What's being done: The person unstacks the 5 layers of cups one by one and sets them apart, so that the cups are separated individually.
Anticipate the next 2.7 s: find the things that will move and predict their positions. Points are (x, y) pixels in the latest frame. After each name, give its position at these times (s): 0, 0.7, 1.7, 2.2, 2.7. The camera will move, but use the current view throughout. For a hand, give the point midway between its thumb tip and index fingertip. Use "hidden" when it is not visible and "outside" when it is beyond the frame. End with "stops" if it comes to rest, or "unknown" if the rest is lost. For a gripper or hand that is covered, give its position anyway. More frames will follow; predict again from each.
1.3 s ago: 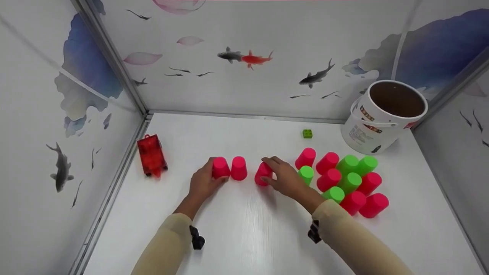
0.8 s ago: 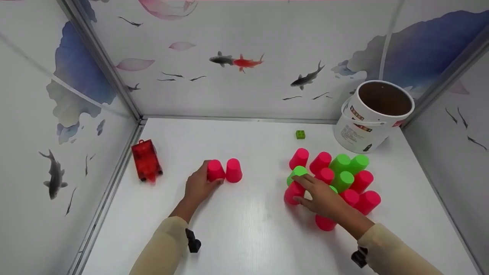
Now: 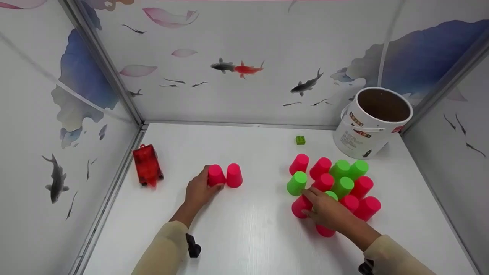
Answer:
pink plastic cup: (234, 176) (234, 176) (234, 176) (253, 171) hidden
right hand: (305, 206) (275, 182) (237, 173) (254, 168) unknown

